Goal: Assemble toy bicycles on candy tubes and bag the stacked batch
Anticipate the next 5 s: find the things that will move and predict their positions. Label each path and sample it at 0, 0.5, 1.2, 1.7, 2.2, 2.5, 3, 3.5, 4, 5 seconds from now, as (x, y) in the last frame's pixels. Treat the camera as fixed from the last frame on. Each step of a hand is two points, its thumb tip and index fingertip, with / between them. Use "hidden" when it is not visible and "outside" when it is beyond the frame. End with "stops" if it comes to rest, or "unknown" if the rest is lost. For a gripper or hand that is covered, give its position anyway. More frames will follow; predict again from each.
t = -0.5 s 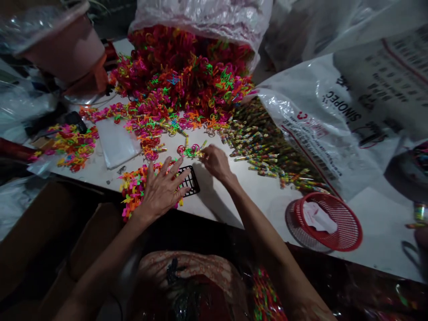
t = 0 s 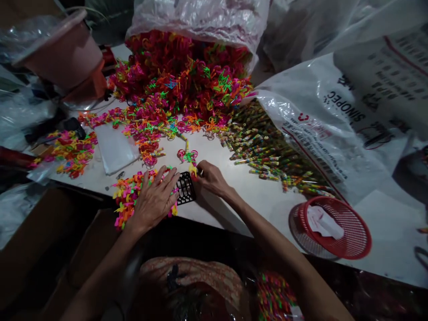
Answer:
yellow toy bicycle on candy tube: (193, 171) (183, 174) hidden hidden hidden hidden hidden hidden hidden hidden
green toy bicycle with pink wheels on candy tube: (188, 155) (188, 155) (199, 155) (197, 183) (180, 193) hidden hidden hidden hidden hidden
orange toy bicycle on candy tube: hidden hidden hidden hidden hidden hidden (191, 157) (199, 167) (182, 166) hidden
pink toy bicycle on candy tube: (152, 158) (152, 158) (152, 158) (152, 158) (152, 158) (152, 158) (191, 150) (196, 153) (196, 153) (193, 170)
left hand: (176, 192)/(181, 174) (177, 192)/(180, 174) (178, 189)/(180, 171) (177, 189)/(180, 171) (181, 190)/(182, 171) (175, 193)/(181, 180) (177, 183)/(183, 171) stops
right hand: (196, 174)/(196, 174) (179, 178)/(179, 180) (205, 157)/(203, 158) (186, 190)/(190, 191) (184, 203)/(179, 200) (178, 159)/(175, 158) (201, 157)/(200, 160) (195, 175)/(197, 180) (179, 170)/(179, 170) (197, 176)/(197, 176)

